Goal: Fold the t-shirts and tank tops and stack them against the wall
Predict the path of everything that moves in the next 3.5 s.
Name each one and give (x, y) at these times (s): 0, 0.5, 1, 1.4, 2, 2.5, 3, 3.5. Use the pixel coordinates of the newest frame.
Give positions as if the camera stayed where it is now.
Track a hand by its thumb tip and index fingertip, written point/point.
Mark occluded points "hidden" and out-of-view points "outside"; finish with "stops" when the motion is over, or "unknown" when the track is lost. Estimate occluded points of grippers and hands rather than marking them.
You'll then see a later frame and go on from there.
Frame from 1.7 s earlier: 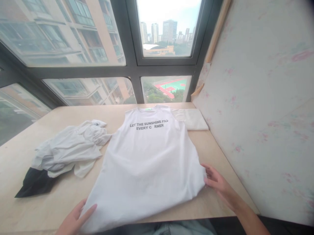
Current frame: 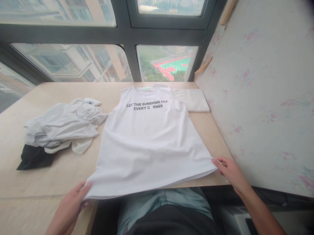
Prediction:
left hand: (96, 183)/(95, 184) (80, 189)/(81, 178) (94, 170)/(94, 167) (106, 122)/(108, 119) (105, 119)/(104, 122) (102, 118)/(101, 117) (140, 118)/(138, 110) (139, 116)/(137, 109)
right hand: (212, 159)/(214, 166) (221, 158)/(218, 150) (211, 151)/(211, 148) (156, 123)/(155, 117) (119, 103)/(119, 98) (156, 97)/(156, 94) (180, 105)/(180, 103) (181, 102)/(181, 104)

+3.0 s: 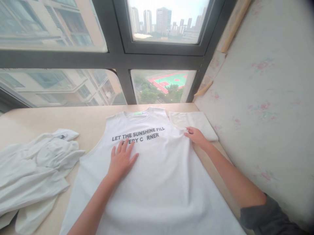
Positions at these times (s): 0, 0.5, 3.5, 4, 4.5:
white tank top with black slogan: (145, 175) (143, 175) (144, 186) (144, 186) (146, 191)
right hand: (185, 133)/(184, 129) (185, 129)/(184, 130) outside outside/(242, 234) (239, 230)/(232, 222)

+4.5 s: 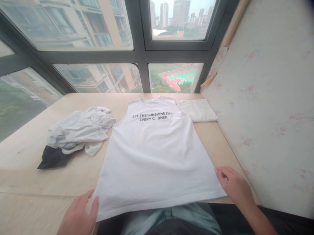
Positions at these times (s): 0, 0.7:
left hand: (98, 197)/(96, 191) (131, 156)/(126, 146)
right hand: (217, 172)/(214, 171) (185, 144)/(185, 136)

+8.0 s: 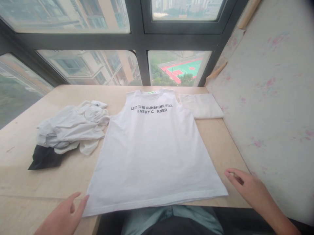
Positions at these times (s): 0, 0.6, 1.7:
left hand: (94, 192)/(90, 189) (128, 133)/(124, 126) (227, 191)/(225, 187)
right hand: (224, 173)/(222, 173) (172, 133)/(172, 125) (191, 110)/(190, 110)

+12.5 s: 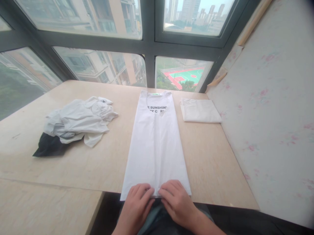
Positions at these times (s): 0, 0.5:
left hand: (150, 198)/(154, 192) (131, 202)/(143, 194)
right hand: (165, 199)/(158, 196) (184, 199)/(175, 194)

